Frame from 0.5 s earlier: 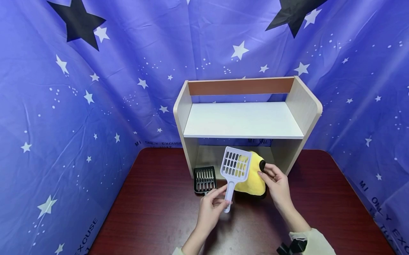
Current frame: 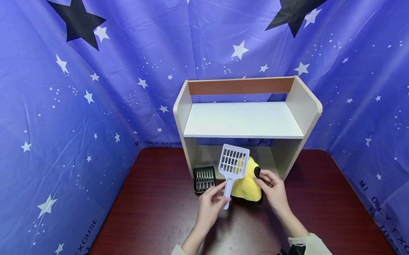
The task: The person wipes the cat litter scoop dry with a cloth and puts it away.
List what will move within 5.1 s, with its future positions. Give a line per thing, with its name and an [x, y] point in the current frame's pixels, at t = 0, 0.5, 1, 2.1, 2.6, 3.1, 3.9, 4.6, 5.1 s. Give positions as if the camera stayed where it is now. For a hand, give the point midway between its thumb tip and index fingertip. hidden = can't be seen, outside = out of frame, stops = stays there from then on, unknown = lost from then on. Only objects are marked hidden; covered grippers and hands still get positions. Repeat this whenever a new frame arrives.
pale lavender litter scoop: [232, 171] [230, 169] [231, 170] [217, 157] [211, 141] [204, 126] [198, 118] stops
yellow cloth with black trim: [247, 183] [243, 190] [238, 196] [236, 205] [237, 206] [239, 207] stops
left hand: [230, 192] [229, 191] [229, 191] [217, 179] [211, 162] [205, 145] [199, 132] stops
right hand: [258, 177] [253, 183] [246, 188] [246, 196] [247, 197] [249, 198] [250, 199] stops

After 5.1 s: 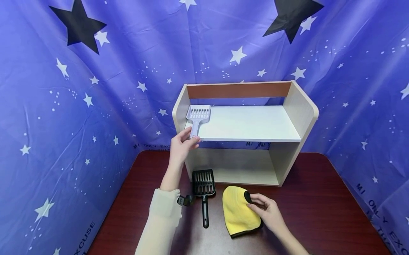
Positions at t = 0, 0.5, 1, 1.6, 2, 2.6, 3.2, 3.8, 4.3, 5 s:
black litter scoop: [204, 191] [204, 191] [204, 191] [204, 191] [204, 191] [204, 191] [204, 189] [206, 190] [209, 189] [214, 188]
yellow cloth with black trim: [240, 211] [241, 211] [242, 211] [243, 211] [245, 210] [250, 207] [252, 207] [253, 206] [256, 212] [258, 210]
left hand: [198, 132] [193, 141] [184, 161] [185, 185] [190, 196] [200, 204] [205, 207] [204, 207] [203, 204] [206, 202]
right hand: [251, 203] [252, 202] [254, 202] [254, 202] [257, 201] [262, 198] [264, 198] [264, 197] [266, 196] [268, 194]

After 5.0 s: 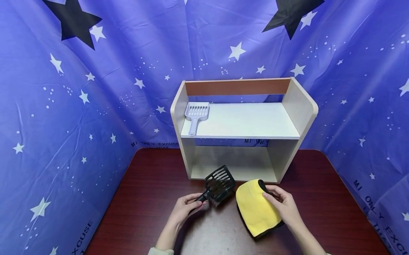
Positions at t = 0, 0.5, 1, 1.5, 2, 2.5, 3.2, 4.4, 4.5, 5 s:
black litter scoop: [215, 188] [217, 188] [218, 189] [220, 188] [220, 190] [219, 191] [220, 191] [230, 193] stops
yellow cloth with black trim: [257, 208] [259, 199] [261, 210] [249, 204] [248, 197] [246, 200] [245, 202] [248, 201] stops
left hand: [205, 200] [208, 202] [208, 202] [212, 205] [212, 204] [213, 205] [215, 205] [222, 206] stops
right hand: [266, 191] [270, 187] [267, 185] [261, 185] [261, 177] [254, 182] [253, 186] [254, 182] [255, 182] [258, 182]

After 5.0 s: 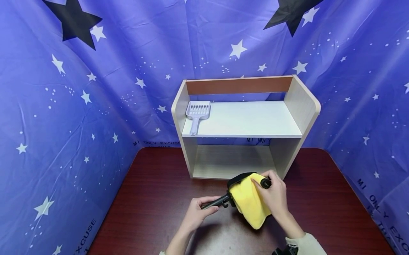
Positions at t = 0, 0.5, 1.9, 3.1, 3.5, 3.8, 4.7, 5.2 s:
yellow cloth with black trim: [251, 199] [253, 196] [250, 196] [271, 178] [238, 178] [230, 179] [248, 179] [254, 187]
left hand: [222, 205] [219, 204] [221, 203] [211, 204] [215, 206] [214, 204] [208, 199] [208, 197]
right hand: [260, 181] [266, 179] [262, 179] [278, 166] [246, 177] [242, 187] [256, 179] [260, 176]

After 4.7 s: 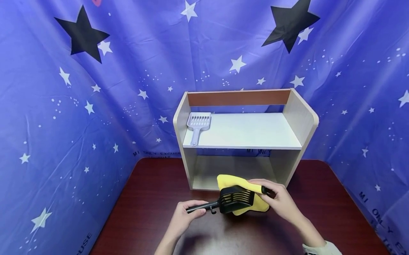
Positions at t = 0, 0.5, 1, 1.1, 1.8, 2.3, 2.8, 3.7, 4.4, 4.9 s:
yellow cloth with black trim: [248, 189] [254, 198] [240, 188] [237, 189] [239, 188] [254, 197] [258, 196] [232, 191] [242, 191] [254, 198]
right hand: [256, 189] [260, 186] [248, 182] [245, 185] [248, 187] [259, 186] [265, 181] [244, 189] [252, 188] [261, 187]

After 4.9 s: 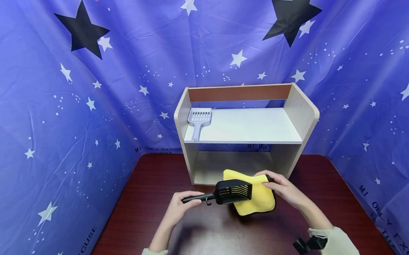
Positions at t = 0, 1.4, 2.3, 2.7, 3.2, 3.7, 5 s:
black litter scoop: [226, 193] [226, 177] [227, 176] [226, 174] [224, 173] [222, 173] [229, 179]
yellow cloth with black trim: [255, 193] [252, 180] [248, 177] [243, 187] [236, 196] [233, 200] [247, 191]
left hand: [205, 199] [213, 195] [225, 196] [225, 194] [225, 194] [224, 194] [229, 200]
right hand: [262, 181] [266, 172] [256, 176] [252, 185] [246, 191] [243, 193] [255, 188]

